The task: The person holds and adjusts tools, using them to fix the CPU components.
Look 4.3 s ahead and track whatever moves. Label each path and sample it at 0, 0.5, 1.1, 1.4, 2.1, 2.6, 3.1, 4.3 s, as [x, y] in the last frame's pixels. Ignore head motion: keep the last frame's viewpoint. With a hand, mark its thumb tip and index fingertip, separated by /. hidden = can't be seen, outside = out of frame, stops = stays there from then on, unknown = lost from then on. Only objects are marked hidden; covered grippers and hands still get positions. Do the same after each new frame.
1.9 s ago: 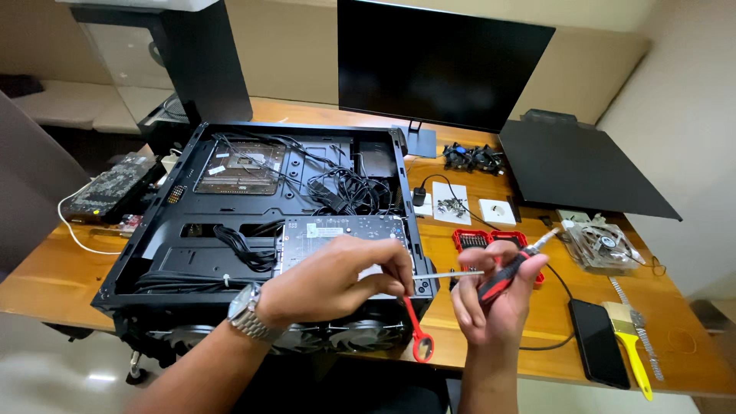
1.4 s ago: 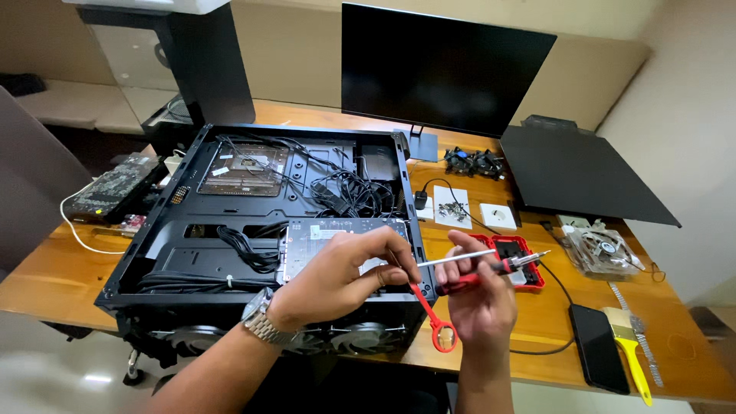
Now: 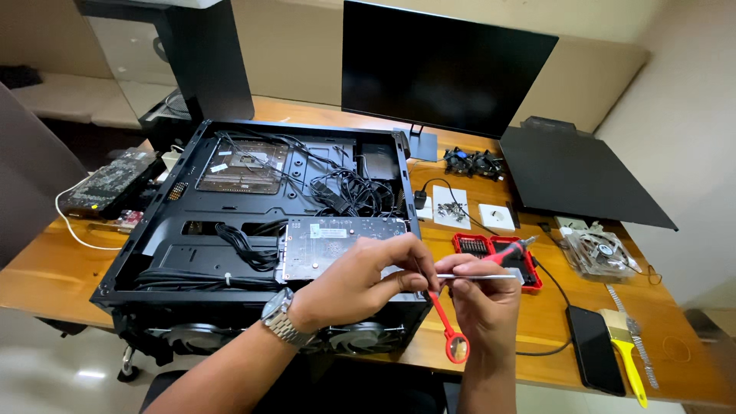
red magnifying glass: [449, 331] [447, 308] [435, 296] [431, 296] [438, 306] [437, 322] [430, 322] [417, 314]
thin silver metal tool: [471, 277] [460, 263] [443, 249] [440, 249] [451, 257] [454, 262] [433, 240] [424, 227]
red and black screwdriver: [501, 255] [491, 262] [508, 223] [511, 241] [516, 296] [521, 300] [514, 260] [499, 255]
left hand: [428, 280]/[432, 278] [414, 258]/[417, 256] [400, 249]/[406, 242] [397, 249]/[400, 241] [409, 260]/[414, 253] [411, 277]/[416, 276] [399, 271]/[401, 271] [385, 262]/[391, 259]
right hand: [455, 283]/[456, 270] [461, 270]/[477, 252] [501, 246]/[500, 213] [482, 250]/[484, 233] [462, 261]/[453, 248] [464, 259]/[454, 257] [506, 266]/[455, 242] [482, 256]/[476, 243]

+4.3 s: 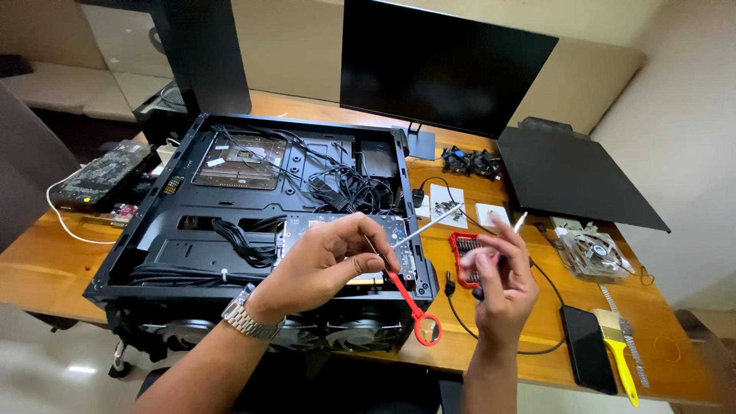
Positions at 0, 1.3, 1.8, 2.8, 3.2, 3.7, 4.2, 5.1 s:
red magnifying glass: [417, 314] [419, 328] [411, 337] [404, 325] [407, 334] [421, 336] [360, 262] [346, 258]
thin silver metal tool: [425, 227] [435, 244] [438, 268] [425, 247] [432, 257] [446, 269] [446, 255] [424, 256]
red and black screwdriver: [498, 255] [513, 241] [477, 258] [525, 237] [537, 291] [495, 310] [491, 306] [478, 302]
left hand: [386, 261]/[392, 258] [391, 274]/[396, 272] [400, 281]/[405, 274] [381, 267]/[391, 257] [385, 274]/[392, 274] [402, 276]/[409, 274] [319, 238]/[323, 227] [301, 239]/[305, 231]
right hand: [482, 256]/[476, 243] [498, 263]/[494, 264] [446, 270]/[457, 259] [513, 253]/[507, 219] [479, 266]/[473, 248] [436, 274]/[432, 268] [444, 254]/[440, 249] [427, 257]/[419, 253]

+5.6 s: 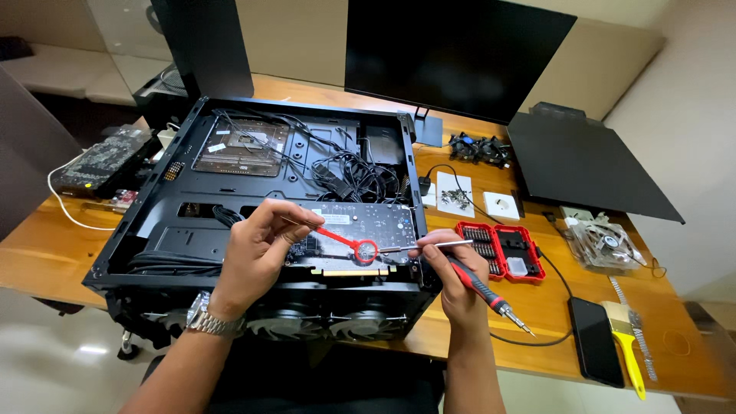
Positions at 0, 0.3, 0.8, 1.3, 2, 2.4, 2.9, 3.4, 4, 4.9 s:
red and black screwdriver: [483, 291] [485, 293] [481, 291] [482, 283] [483, 285] [483, 278] [473, 266] stops
right hand: [423, 248]/[415, 246] [426, 247]/[414, 245] [424, 247]/[412, 243] [428, 240]/[422, 237] [427, 239]/[423, 240] [431, 239]/[426, 234] [427, 242]/[425, 237] [424, 239]/[422, 236] [424, 238]/[421, 234] [428, 233]/[424, 231]

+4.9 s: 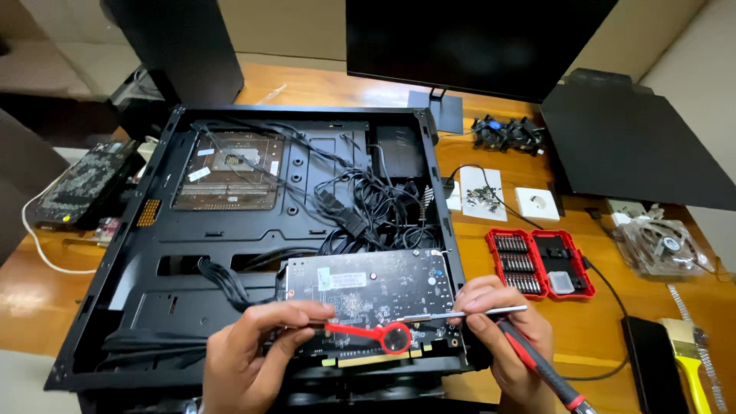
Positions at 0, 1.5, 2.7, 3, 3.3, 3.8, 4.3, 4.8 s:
red magnifying glass: [374, 334] [372, 323] [367, 321] stops
red and black screwdriver: [543, 368] [537, 349] [542, 352] [550, 356] [550, 360] [550, 361] [543, 363] [544, 361]
left hand: [307, 328]/[306, 321] [306, 315]/[304, 315] stops

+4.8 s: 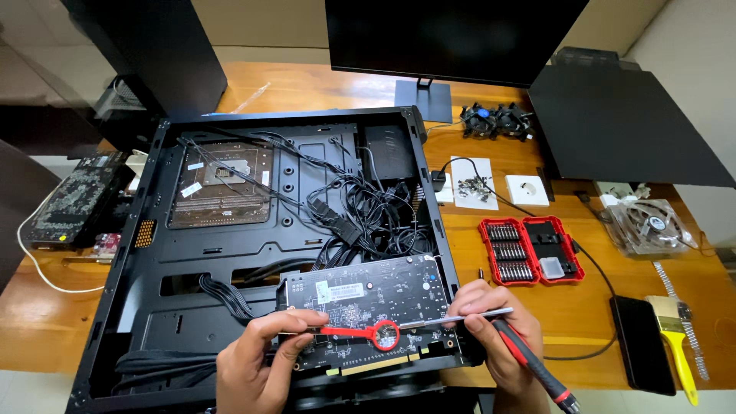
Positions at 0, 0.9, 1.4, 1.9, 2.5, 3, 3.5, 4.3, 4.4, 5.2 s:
red magnifying glass: [366, 332] [345, 369] hidden hidden hidden hidden hidden hidden hidden hidden
thin silver metal tool: [454, 319] [462, 313] [470, 325] [444, 317] [442, 315] [441, 302] [444, 305] [449, 315] [449, 317] [446, 323]
red and black screwdriver: [534, 365] [550, 359] [590, 382] [580, 365] [548, 248] [542, 289] [563, 243] [570, 274] [564, 258] [532, 278]
left hand: [304, 332]/[302, 328] [248, 344]/[253, 339] [399, 364]/[388, 297] [384, 341]/[378, 330] [377, 333]/[369, 327] [376, 321]/[371, 315] [375, 317]/[374, 311] [390, 314]/[386, 314] [389, 314]/[385, 314] [383, 316]/[383, 315]
right hand: [467, 318]/[466, 317] [480, 308]/[471, 308] [491, 316]/[479, 314] [507, 309]/[448, 313] [525, 261]/[590, 197] [492, 293]/[525, 279] [538, 288]/[529, 286] [549, 305]/[511, 327] [549, 295]/[512, 296] [526, 285]/[512, 251]

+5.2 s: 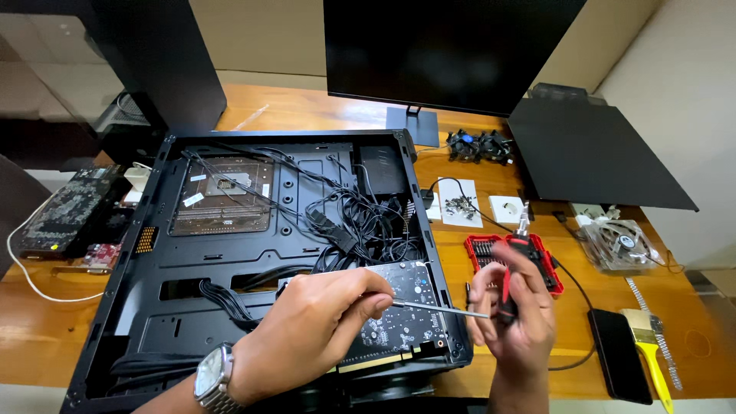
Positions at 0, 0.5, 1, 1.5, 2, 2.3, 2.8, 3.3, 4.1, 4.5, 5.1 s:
red magnifying glass: hidden hidden hidden hidden hidden hidden hidden hidden [317, 351] [366, 299] [365, 309]
thin silver metal tool: [438, 308] [440, 309] [449, 310] [450, 310] [453, 315] [450, 315] [454, 315] [466, 315] [481, 305] [471, 295] [470, 298]
red and black screwdriver: [513, 274] [526, 256] [526, 274] [522, 277] [514, 266] [526, 285] [520, 309] [507, 317] [531, 324] [514, 306] [504, 301]
left hand: [382, 302]/[381, 303] [386, 302]/[382, 302] [391, 300]/[391, 304] [393, 300]/[393, 305] [388, 298]/[391, 304] [388, 300]/[391, 304] [391, 298]/[394, 304] [406, 299]/[407, 305] [301, 278]/[335, 283] [339, 282]/[340, 263] [322, 291]/[318, 293]
right hand: [508, 281]/[495, 250] [508, 296]/[509, 304] [473, 308]/[481, 288] [470, 311]/[495, 327] [538, 303]/[512, 249] [543, 279]/[544, 260] [489, 298]/[493, 270] [485, 325]/[490, 313] [516, 311]/[512, 305] [503, 296]/[504, 287] [497, 297]/[498, 290]

